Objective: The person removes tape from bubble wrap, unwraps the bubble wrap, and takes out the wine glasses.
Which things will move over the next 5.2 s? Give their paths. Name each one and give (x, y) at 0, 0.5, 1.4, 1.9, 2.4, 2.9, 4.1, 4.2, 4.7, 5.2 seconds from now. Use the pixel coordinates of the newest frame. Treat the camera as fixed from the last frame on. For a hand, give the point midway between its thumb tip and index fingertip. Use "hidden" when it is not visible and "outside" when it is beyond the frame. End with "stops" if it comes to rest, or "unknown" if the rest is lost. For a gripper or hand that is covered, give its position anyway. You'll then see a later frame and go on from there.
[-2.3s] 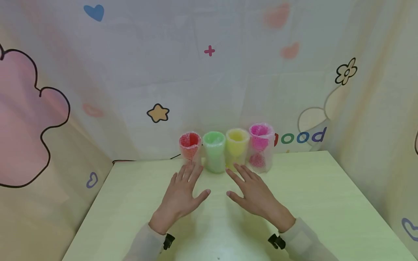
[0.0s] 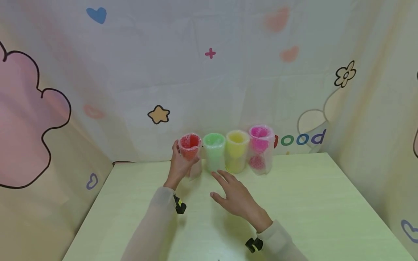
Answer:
red plastic wine glass: (191, 154) (190, 155) (194, 161) (202, 167) (207, 169) (206, 172) (213, 179) stops
clear bubble wrap sheet: (191, 156) (191, 157) (195, 163) (202, 169) (207, 170) (205, 173) (213, 179) stops
left hand: (193, 147) (193, 145) (196, 152) (204, 160) (211, 166) (213, 170) (222, 178) (222, 178) (223, 178) (218, 176)
right hand: (214, 179) (214, 179) (221, 170) (224, 168) (226, 169) (223, 174) (222, 189) (222, 190) (224, 189) (220, 187)

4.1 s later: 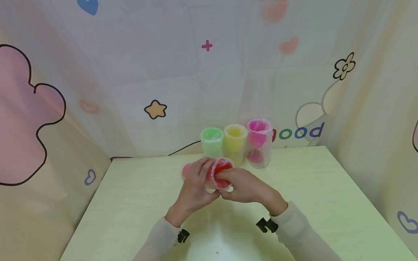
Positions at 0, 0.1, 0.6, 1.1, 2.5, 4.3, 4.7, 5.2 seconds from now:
left hand: (220, 173) (220, 173) (221, 173) (216, 171) (216, 170) (218, 174) (212, 170) (212, 170)
right hand: (219, 184) (219, 185) (221, 184) (218, 182) (223, 173) (227, 182) (228, 176) (228, 175)

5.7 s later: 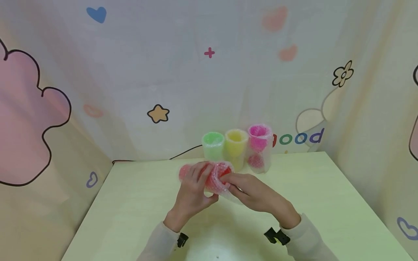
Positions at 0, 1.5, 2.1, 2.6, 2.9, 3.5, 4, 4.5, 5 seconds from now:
clear bubble wrap sheet: (212, 178) (210, 175) (215, 179) (216, 178) (217, 181) (219, 182) (221, 182) (219, 179) (218, 180)
right hand: (224, 183) (230, 177) (225, 181) (231, 176) (233, 173) (232, 172) (241, 168) (240, 180) (248, 169)

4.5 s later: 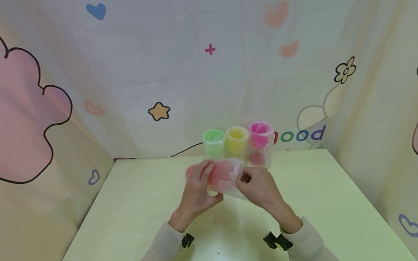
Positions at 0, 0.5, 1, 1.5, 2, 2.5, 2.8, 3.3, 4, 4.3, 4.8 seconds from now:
red plastic wine glass: (214, 175) (211, 175) (214, 176) (214, 175) (222, 189) (228, 206) (229, 216) (228, 222) (230, 222) stops
clear bubble wrap sheet: (219, 177) (219, 177) (223, 177) (218, 165) (220, 178) (226, 195) (227, 206) (227, 214) (229, 217) stops
left hand: (220, 175) (217, 176) (217, 176) (216, 170) (218, 169) (221, 180) (222, 188) (224, 195) (222, 195) (226, 198) (228, 200)
right hand: (241, 178) (249, 167) (253, 159) (250, 161) (235, 170) (237, 178) (238, 185) (238, 194) (240, 196) (238, 195) (232, 196)

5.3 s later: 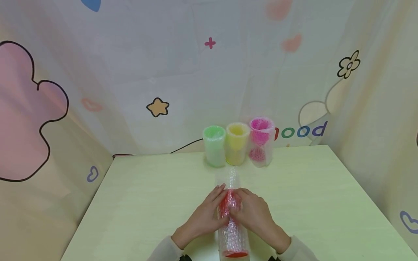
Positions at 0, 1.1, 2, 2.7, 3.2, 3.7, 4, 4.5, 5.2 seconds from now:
clear bubble wrap sheet: (232, 215) (232, 214) (232, 214) (229, 216) (227, 216) (233, 217) (238, 217) stops
right hand: (232, 195) (236, 204) (238, 202) (233, 197) (232, 197) (247, 195) (254, 197) (253, 211) (249, 215)

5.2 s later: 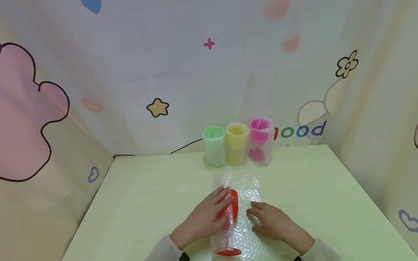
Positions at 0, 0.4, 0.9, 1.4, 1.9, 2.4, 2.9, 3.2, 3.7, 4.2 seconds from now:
red plastic wine glass: (228, 218) (221, 218) (223, 218) (223, 218) (223, 218) (223, 218) (223, 218) (226, 218) (229, 214) (231, 209)
clear bubble wrap sheet: (240, 217) (236, 216) (234, 216) (232, 216) (229, 217) (225, 217) (226, 217) (227, 217) (230, 213) (232, 209)
left hand: (232, 202) (222, 201) (212, 203) (213, 210) (206, 217) (202, 217) unknown
right hand: (249, 214) (249, 215) (249, 214) (249, 214) (249, 215) (249, 214) (251, 216) (252, 215) (257, 210) (256, 207)

